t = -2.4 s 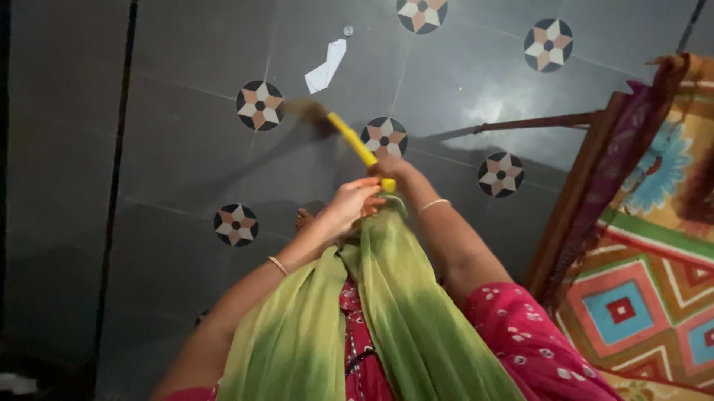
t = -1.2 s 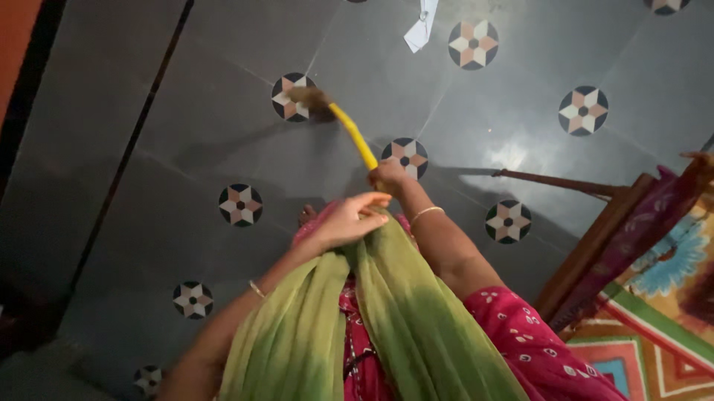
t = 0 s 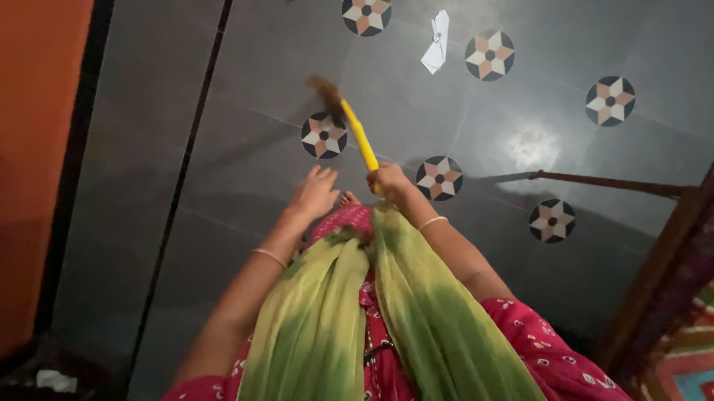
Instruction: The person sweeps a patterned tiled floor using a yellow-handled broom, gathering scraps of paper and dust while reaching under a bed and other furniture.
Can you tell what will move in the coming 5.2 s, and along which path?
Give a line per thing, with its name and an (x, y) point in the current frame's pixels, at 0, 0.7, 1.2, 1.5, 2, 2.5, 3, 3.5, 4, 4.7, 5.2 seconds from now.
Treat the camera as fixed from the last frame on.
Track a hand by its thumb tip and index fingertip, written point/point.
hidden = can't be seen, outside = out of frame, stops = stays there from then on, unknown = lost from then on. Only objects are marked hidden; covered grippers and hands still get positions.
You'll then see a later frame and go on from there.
yellow-handled broom: (353, 120) (359, 93) (315, 77) (301, 108) (374, 50) (295, 77) (365, 51) (293, 56) (357, 13) (257, 27) outside
left hand: (335, 194)/(333, 171) (278, 204)/(272, 186) (303, 151)/(304, 127) (342, 138)/(345, 131) (368, 111)/(371, 119) (337, 107)/(336, 110) (366, 101)/(363, 101) (333, 94)/(330, 95) (332, 61)/(338, 69) (295, 61)/(293, 64) (297, 52)/(301, 56)
right hand: (368, 176)/(370, 176) (366, 170)/(366, 167) (337, 159)/(336, 152) (337, 166)/(331, 160) (356, 125)/(365, 123) (353, 102)/(351, 92) (367, 100)/(365, 96) (345, 91)/(343, 82) (332, 63)/(330, 46) (272, 44)/(277, 33) (268, 51)/(266, 39)

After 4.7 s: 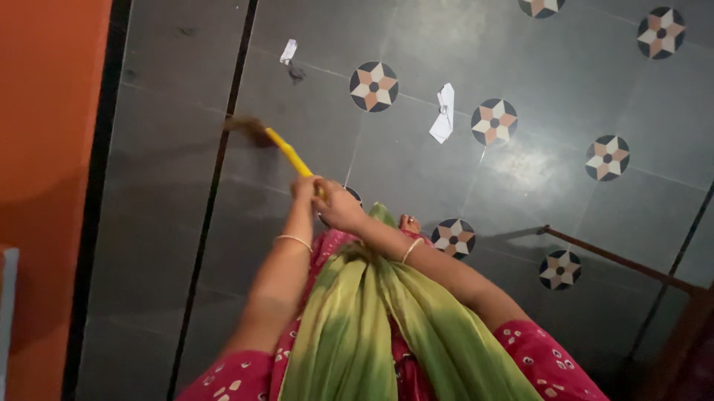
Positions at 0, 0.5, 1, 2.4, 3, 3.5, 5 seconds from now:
yellow-handled broom: (282, 146) (338, 110) (274, 132) (296, 77) (211, 55) (265, 44) (256, 23)
dark rounded clump of debris: (296, 74) (388, 36) (418, 21) stops
left hand: (321, 174)/(319, 175) (324, 170)/(328, 172) (306, 167)/(303, 171) (301, 124)/(303, 135) (249, 100)/(259, 115) (254, 98)/(263, 114) (243, 88)/(240, 86)
right hand: (316, 199)/(317, 181) (311, 203)/(306, 187) (300, 195)/(300, 187) (292, 135)/(295, 130) (227, 103)/(229, 93) (243, 113)/(243, 99) (201, 79)/(197, 70)

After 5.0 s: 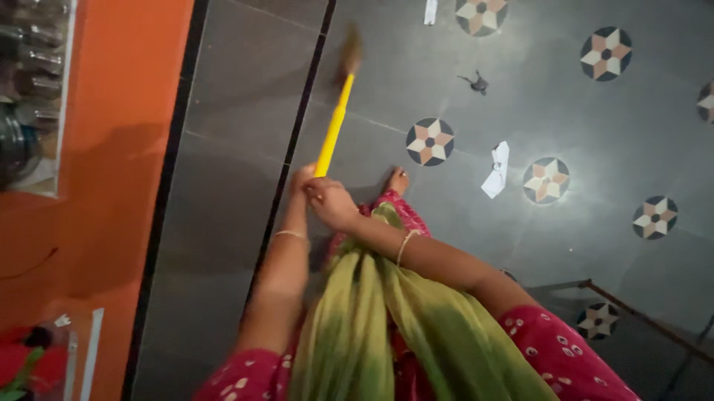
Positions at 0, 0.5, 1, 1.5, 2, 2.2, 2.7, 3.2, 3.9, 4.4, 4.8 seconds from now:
yellow-handled broom: (340, 109) (287, 112) (366, 79) (258, 74) (325, 48) (327, 18) (201, 45) (323, 31) outside outside outside
left hand: (324, 171)/(319, 166) (327, 152)/(320, 151) (366, 144)/(359, 143) (295, 119)/(289, 124) (319, 111)/(318, 112) (307, 97)/(305, 97) (220, 102)/(214, 101) (301, 101)/(295, 98) (241, 57)/(232, 56) (316, 46)/(312, 48) (296, 21)/(289, 21)
right hand: (310, 195)/(305, 185) (322, 178)/(319, 164) (356, 149)/(351, 138) (290, 142)/(289, 130) (289, 97)/(293, 92) (272, 88)/(276, 81) (229, 102)/(234, 88) (272, 88)/(281, 80) (228, 50)/(232, 37) (287, 22)/(294, 18) outside

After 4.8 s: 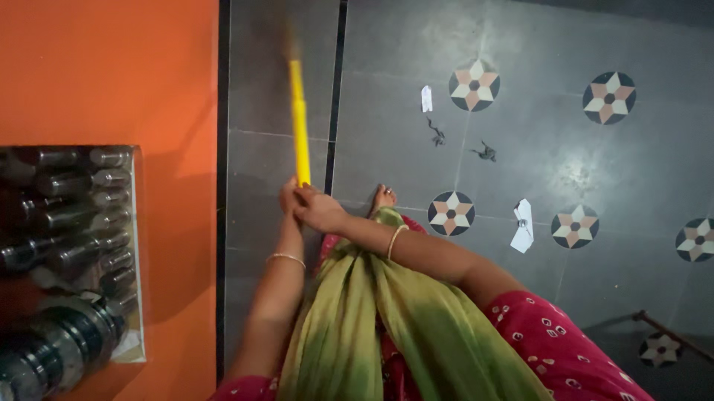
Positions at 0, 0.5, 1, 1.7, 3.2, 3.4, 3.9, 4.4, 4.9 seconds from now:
yellow-handled broom: (298, 102) (277, 122) (291, 75) (281, 86) (282, 5) (246, 13) (326, 24) outside outside
left hand: (314, 182)/(308, 181) (289, 178)/(283, 179) (276, 143)/(282, 138) (279, 136)/(284, 146) (273, 77)/(281, 79) (263, 82)/(261, 80) (287, 75)/(293, 82) (206, 24)/(214, 28) (237, 28)/(233, 18)
right hand: (296, 209)/(295, 190) (287, 191)/(293, 187) (262, 170)/(270, 161) (256, 162)/(266, 155) (251, 98)/(256, 85) (249, 92)/(255, 77) (262, 80)/(267, 69) (182, 21)/(190, 13) (198, 10)/(212, 9)

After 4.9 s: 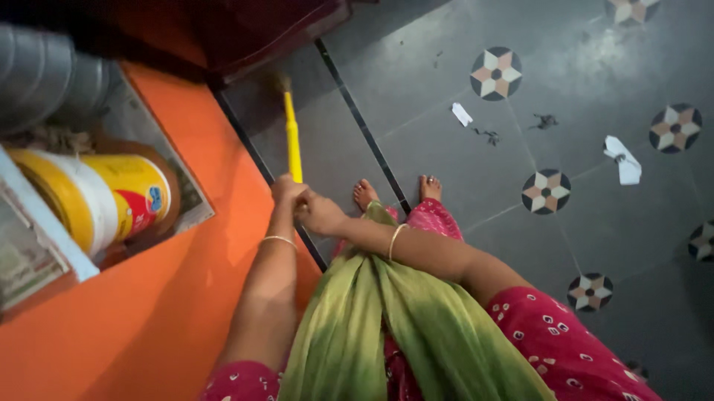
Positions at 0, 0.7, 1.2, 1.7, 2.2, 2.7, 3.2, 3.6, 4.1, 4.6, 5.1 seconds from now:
yellow-handled broom: (291, 126) (299, 132) (325, 114) (379, 96) (279, 144) (205, 93) (173, 72) (187, 79) (263, 119) (389, 76) (332, 129)
left hand: (306, 188)/(296, 181) (306, 191)/(303, 186) (341, 174)/(333, 170) (361, 170)/(352, 152) (304, 198)/(300, 195) (220, 149)/(202, 136) (177, 97)/(160, 89) (185, 104)/(176, 99) (275, 178)/(265, 169) (354, 124)/(355, 138) (320, 191)/(319, 192)
right hand: (296, 212)/(300, 201) (303, 216)/(305, 210) (339, 196)/(340, 191) (347, 195)/(348, 194) (314, 226)/(310, 216) (222, 202)/(212, 172) (198, 143)/(186, 128) (211, 154)/(203, 137) (276, 216)/(277, 218) (352, 177)/(352, 176) (355, 182)/(351, 169)

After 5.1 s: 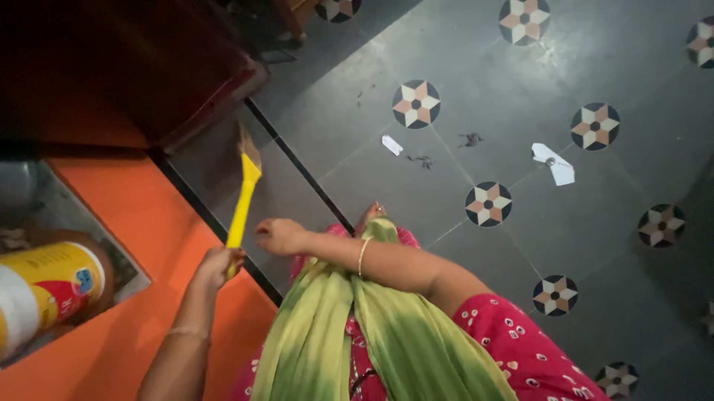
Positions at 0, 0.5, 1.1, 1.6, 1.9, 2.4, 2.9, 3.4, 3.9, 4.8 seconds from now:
yellow-handled broom: (247, 192) (321, 147) (265, 102) (263, 71) (278, 95) (294, 100) (275, 59) (323, 82) (339, 65) (366, 84)
left hand: (242, 250)/(242, 251) (318, 200)/(318, 198) (272, 152)/(270, 151) (257, 114)/(253, 111) (267, 146)/(256, 141) (258, 147)/(263, 146) (269, 82)/(270, 87) (321, 127)/(320, 126) (308, 120)/(307, 120) (343, 124)/(343, 123)
right hand: (258, 242)/(258, 229) (295, 217)/(297, 206) (260, 207)/(260, 181) (253, 162)/(259, 134) (259, 154)/(270, 135) (266, 156)/(276, 140) (281, 165)/(287, 153) (301, 148)/(306, 140) (308, 142)/(314, 132) (342, 142)/(349, 131)

